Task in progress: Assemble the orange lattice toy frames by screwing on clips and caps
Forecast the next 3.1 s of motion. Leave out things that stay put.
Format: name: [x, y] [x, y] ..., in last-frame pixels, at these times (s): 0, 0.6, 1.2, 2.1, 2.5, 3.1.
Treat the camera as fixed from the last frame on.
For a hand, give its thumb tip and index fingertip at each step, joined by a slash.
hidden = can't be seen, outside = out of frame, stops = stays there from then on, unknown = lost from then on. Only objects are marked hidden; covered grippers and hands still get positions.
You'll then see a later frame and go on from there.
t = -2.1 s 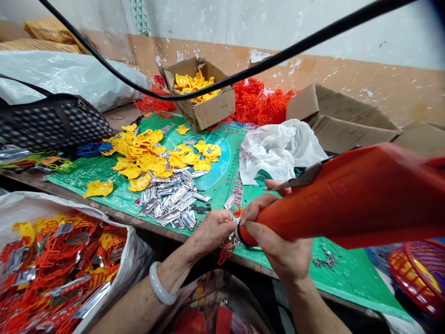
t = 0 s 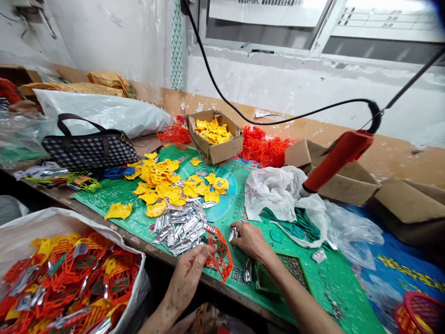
orange lattice toy frame: [218, 251] [228, 245] [227, 247] [227, 241] [211, 237] [191, 241]
silver clip: [234, 234] [240, 240] [235, 245] [231, 248] [237, 251] [238, 243]
left hand: [207, 247]/[214, 261] [228, 245]/[229, 251] [231, 251]/[237, 243] [228, 246]/[233, 234] [212, 242]/[219, 233] [196, 240]/[202, 240]
right hand: [236, 240]/[230, 228] [239, 249]/[235, 234] [231, 251]/[233, 236] [235, 238]/[240, 246] [237, 244]/[241, 250] [203, 211]/[204, 205]

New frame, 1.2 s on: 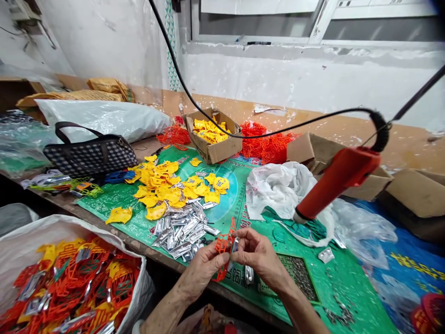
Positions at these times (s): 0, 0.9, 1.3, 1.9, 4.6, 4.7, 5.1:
orange lattice toy frame: [226, 250] [226, 244] [209, 240] [189, 245] [235, 253] stops
silver clip: [326, 255] [326, 255] [326, 255] [326, 255] [344, 249] [352, 258] [314, 262]
left hand: [230, 255]/[237, 245] [227, 249]/[232, 237] [210, 245]/[218, 235] [194, 244]/[201, 243] [241, 257]/[233, 247] unknown
right hand: [229, 255]/[233, 239] [233, 241]/[241, 249] [238, 245]/[242, 251] [204, 212]/[205, 206] [332, 247]/[328, 254] [347, 253]/[334, 260] [311, 251]/[301, 265]

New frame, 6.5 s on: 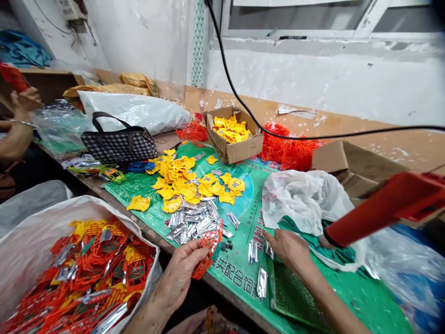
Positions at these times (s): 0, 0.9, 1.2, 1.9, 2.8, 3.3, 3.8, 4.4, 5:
orange lattice toy frame: [209, 250] [191, 247] [187, 241] [235, 249] [272, 270] [273, 275] [272, 274] [269, 272] [269, 271]
silver clip: hidden hidden [220, 212] [242, 251] [274, 271] [273, 279] [271, 277] stops
left hand: [213, 248]/[217, 244] [194, 246]/[202, 245] [190, 238]/[195, 237] [241, 248]/[247, 256] [250, 301]/[283, 291] [248, 305]/[276, 299] [254, 302]/[271, 296] [262, 295]/[270, 294] [266, 292]/[266, 293]
right hand: [264, 231]/[272, 245] [208, 206]/[211, 203] [210, 202]/[211, 203] [237, 257]/[243, 248] [276, 303]/[283, 297] [278, 309]/[284, 309] [274, 307]/[279, 305] [273, 307]/[278, 301] [274, 304]/[278, 299]

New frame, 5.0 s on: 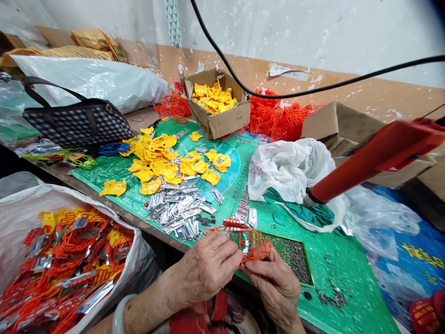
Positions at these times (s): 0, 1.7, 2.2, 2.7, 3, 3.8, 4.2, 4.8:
orange lattice toy frame: [243, 242] [248, 247] [245, 245] [241, 246] [240, 248] [243, 253] [244, 253] [237, 243]
left hand: [240, 261]/[241, 262] [243, 274]/[248, 266] [245, 272]/[246, 266] [240, 272]/[239, 279] [241, 277]/[241, 283] [239, 285]/[252, 289] [235, 289]/[253, 291] [236, 274]/[247, 276]

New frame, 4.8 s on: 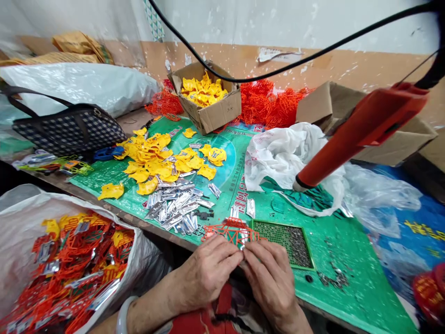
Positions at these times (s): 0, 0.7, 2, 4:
red electric screwdriver: [358, 135] [358, 135] [358, 135] [391, 136]
orange lattice toy frame: [234, 234] [248, 240] [245, 249] [225, 260]
left hand: [234, 263]/[246, 264] [225, 255]/[234, 242] [241, 271]/[244, 274] [240, 260]/[246, 256]
right hand: [249, 260]/[243, 254] [263, 267]/[253, 261] [252, 271]/[256, 275] [348, 141]/[355, 117]

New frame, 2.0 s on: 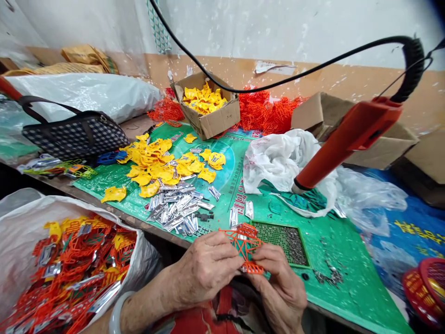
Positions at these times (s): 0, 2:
red electric screwdriver: [346, 142] [360, 142]
orange lattice toy frame: [243, 247] [224, 258]
left hand: [240, 267]/[243, 270] [238, 257]/[244, 254]
right hand: [250, 268]/[254, 270] [331, 146]/[337, 125]

